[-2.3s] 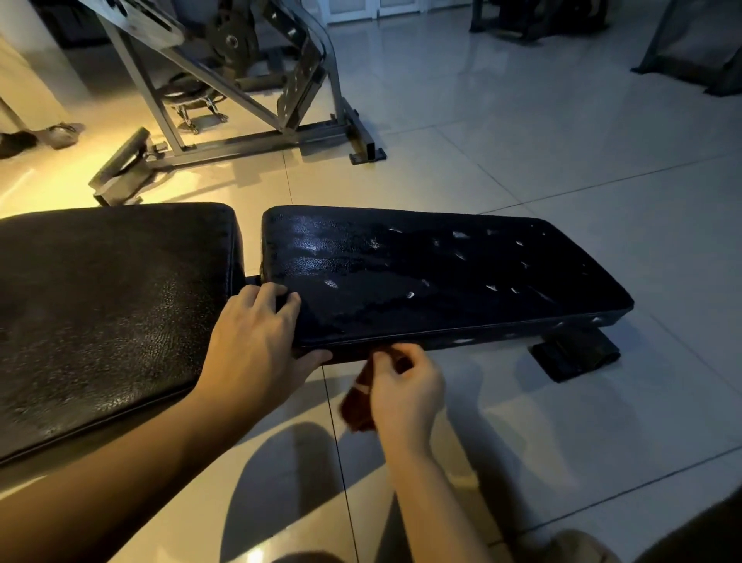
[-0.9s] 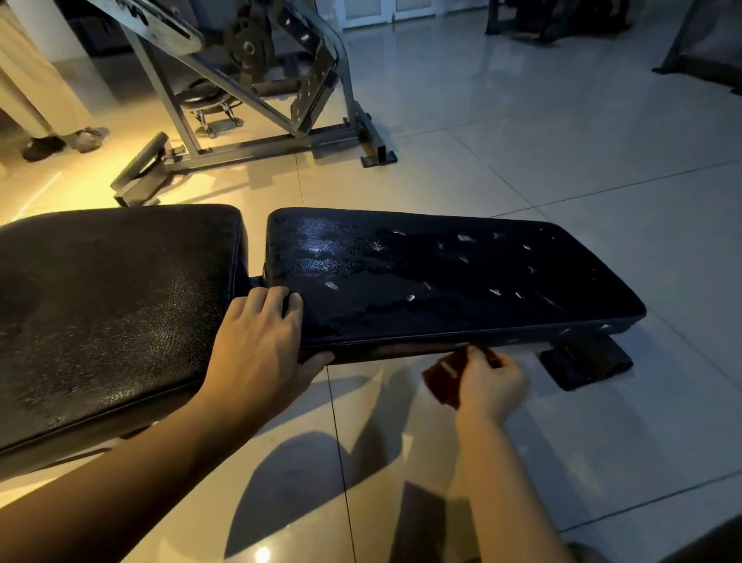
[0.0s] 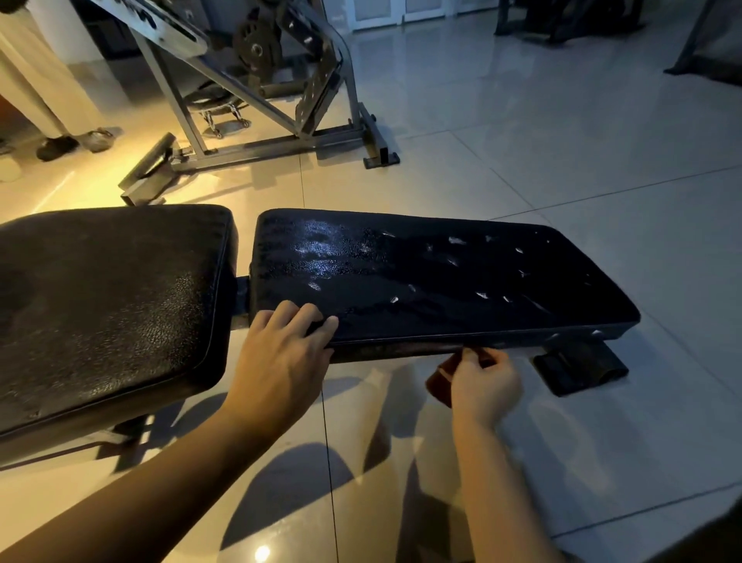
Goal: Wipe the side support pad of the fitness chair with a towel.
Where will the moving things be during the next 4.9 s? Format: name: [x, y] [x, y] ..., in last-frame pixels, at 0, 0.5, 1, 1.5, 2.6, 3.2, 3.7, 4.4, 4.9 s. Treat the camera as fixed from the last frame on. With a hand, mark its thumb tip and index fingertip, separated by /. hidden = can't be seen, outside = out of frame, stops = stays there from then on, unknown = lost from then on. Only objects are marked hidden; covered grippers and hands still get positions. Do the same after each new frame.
dark red towel: [446, 377] [447, 372] [415, 374] [376, 383] [429, 377] [431, 372] [406, 376] [447, 374] [464, 370]
left hand: [324, 351]/[326, 317] [329, 349]/[328, 317] [327, 347]/[328, 318] [331, 343]/[329, 315] [327, 351]/[328, 317] [338, 342]/[333, 326] [396, 320]/[383, 295] [468, 332]/[463, 305] [471, 330]/[463, 308]
right hand: [469, 350]/[474, 348] [467, 350]/[470, 348] [431, 347]/[437, 341] [399, 349]/[406, 345] [460, 349]/[468, 352] [461, 356]/[460, 361] [433, 358]/[438, 357] [473, 351]/[481, 340] [494, 346]/[497, 341]

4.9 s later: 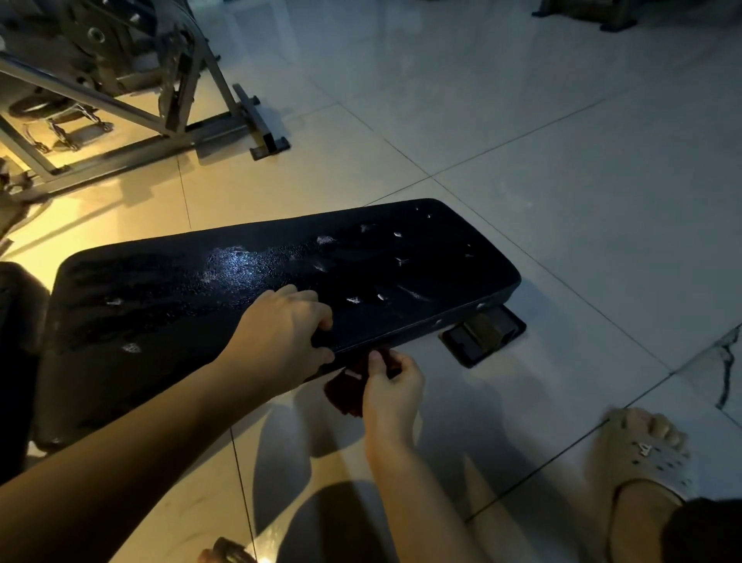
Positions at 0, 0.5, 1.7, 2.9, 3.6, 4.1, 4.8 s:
dark red towel: [349, 387] [354, 391] [372, 379] [426, 354] [422, 354] [446, 341] [467, 329]
left hand: [341, 346]/[331, 323] [349, 341]/[329, 323] [348, 342]/[329, 327] [387, 338]/[387, 317] [388, 336]/[389, 317] [389, 337]/[387, 318] [402, 328]/[398, 310]
right hand: [376, 352]/[380, 345] [370, 351]/[376, 343] [400, 340]/[406, 337] [447, 318]/[452, 314] [446, 316]/[449, 311] [468, 310]/[470, 307] [491, 301]/[495, 296]

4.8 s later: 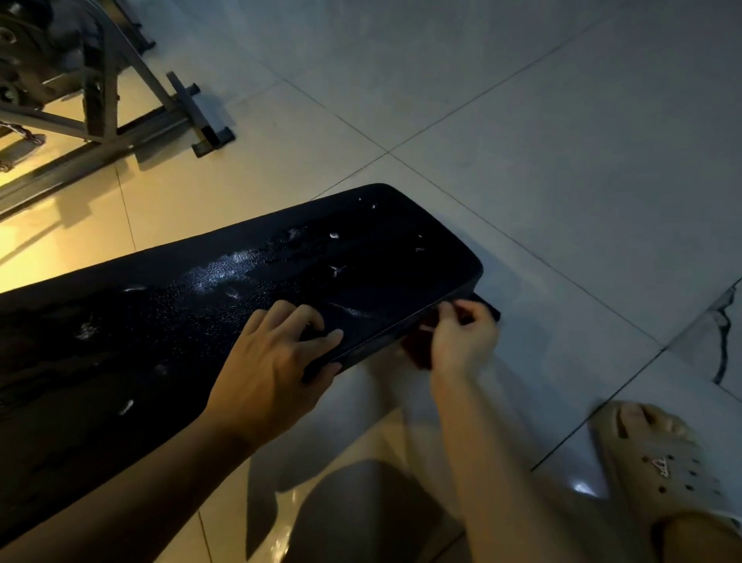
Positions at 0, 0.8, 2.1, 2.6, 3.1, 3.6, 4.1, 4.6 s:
dark red towel: [422, 340] [398, 361] [414, 352] [461, 313] [392, 352] [440, 328] [362, 372] [441, 317]
right hand: [446, 303]/[449, 298] [426, 320]/[424, 317] [436, 310]/[435, 306] [477, 293]/[489, 287] [408, 336]/[415, 325] [459, 314]/[470, 309] [376, 362]/[383, 349] [457, 307]/[457, 309]

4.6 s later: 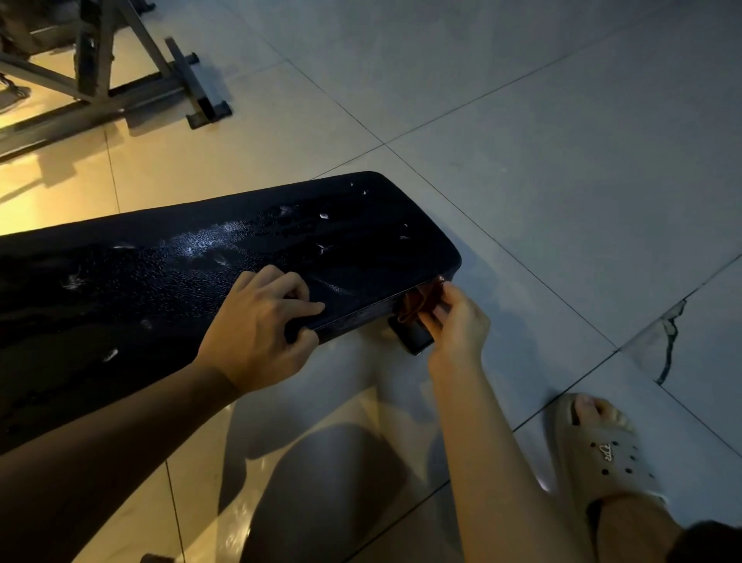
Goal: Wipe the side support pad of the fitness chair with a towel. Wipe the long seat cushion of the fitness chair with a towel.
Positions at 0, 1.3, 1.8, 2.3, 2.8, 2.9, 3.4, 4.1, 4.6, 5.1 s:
dark red towel: [419, 301] [404, 314] [397, 312] [311, 353] [173, 335] [136, 309] outside [5, 163] [44, 144] [91, 141]
left hand: [311, 324]/[322, 310] [313, 324]/[319, 311] [312, 322]/[318, 308] [259, 331]/[285, 321] [126, 319]/[180, 265] [110, 280]/[137, 235] outside outside outside/[5, 111] [107, 140]/[98, 147]
right hand: [434, 292]/[434, 294] [419, 295]/[421, 296] [418, 296]/[415, 296] [324, 331]/[322, 331] [175, 306]/[180, 280] [140, 283]/[162, 242] outside outside outside/[25, 119] [50, 92]/[15, 88]

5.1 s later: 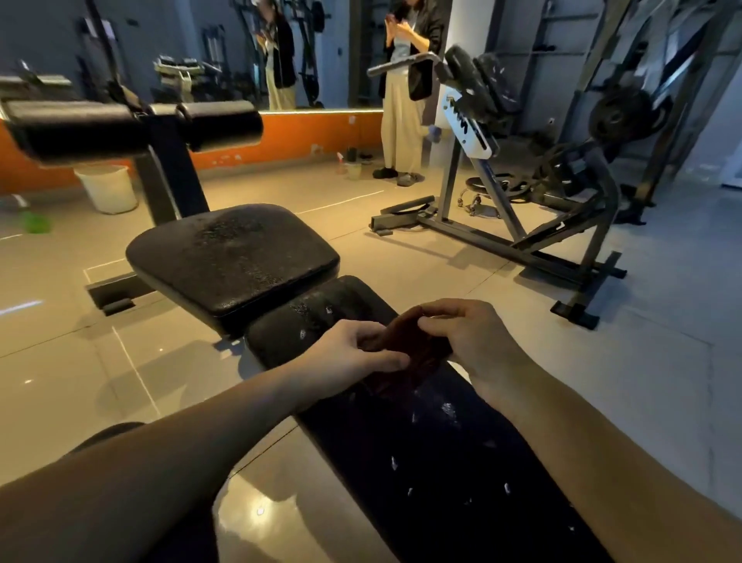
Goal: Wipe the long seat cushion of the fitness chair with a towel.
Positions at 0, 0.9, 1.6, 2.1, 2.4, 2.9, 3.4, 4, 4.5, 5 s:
dark red towel: [406, 348] [331, 347] [353, 294] [295, 327] [321, 303] [288, 332] [299, 342] [306, 345] [305, 345] [297, 323]
left hand: [407, 358]/[408, 349] [319, 352]/[324, 358] [277, 349]/[259, 325] [273, 350]/[257, 327] [273, 350]/[259, 330] [270, 351]/[261, 332] [269, 353]/[259, 331] [270, 351]/[259, 332] [272, 348]/[259, 329] [283, 352]/[256, 323]
right hand: [421, 320]/[407, 316] [333, 319]/[337, 310] [349, 295]/[356, 279] [298, 335]/[293, 327] [321, 308]/[320, 299] [293, 335]/[288, 323] [304, 343]/[300, 338] [307, 347]/[300, 340] [305, 345]/[302, 337] [297, 322]/[296, 317]

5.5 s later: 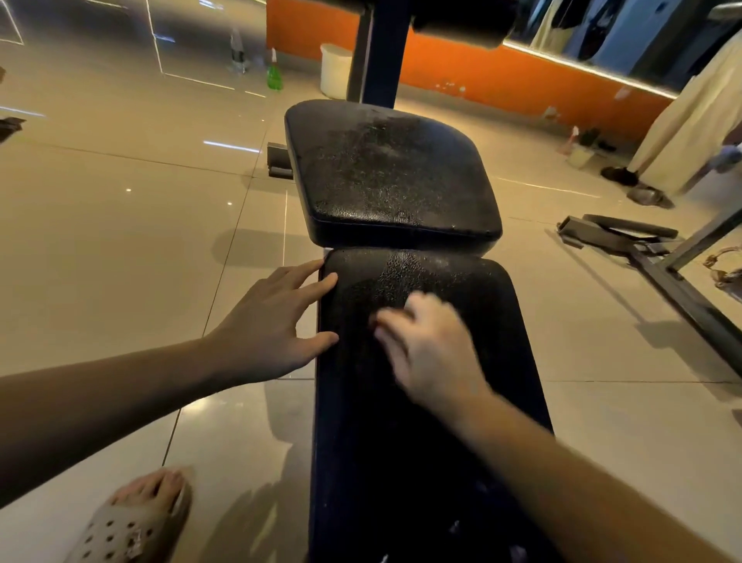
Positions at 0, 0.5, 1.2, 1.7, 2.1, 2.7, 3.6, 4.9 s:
dark red towel: [378, 322] [390, 332] [437, 278] [472, 320] [495, 306] [455, 316] [365, 417] [473, 328]
left hand: [337, 334]/[336, 272] [343, 356]/[334, 277] [365, 387]/[342, 279] [367, 386]/[341, 279] [372, 400]/[341, 281] [375, 400]/[339, 282] [366, 389]/[344, 284] [370, 434]/[338, 332]
right hand: [381, 323]/[385, 314] [396, 332]/[399, 321] [440, 269]/[444, 271] [477, 321]/[479, 308] [497, 303]/[494, 293] [460, 322]/[461, 310] [369, 426]/[368, 401] [473, 325]/[470, 312]

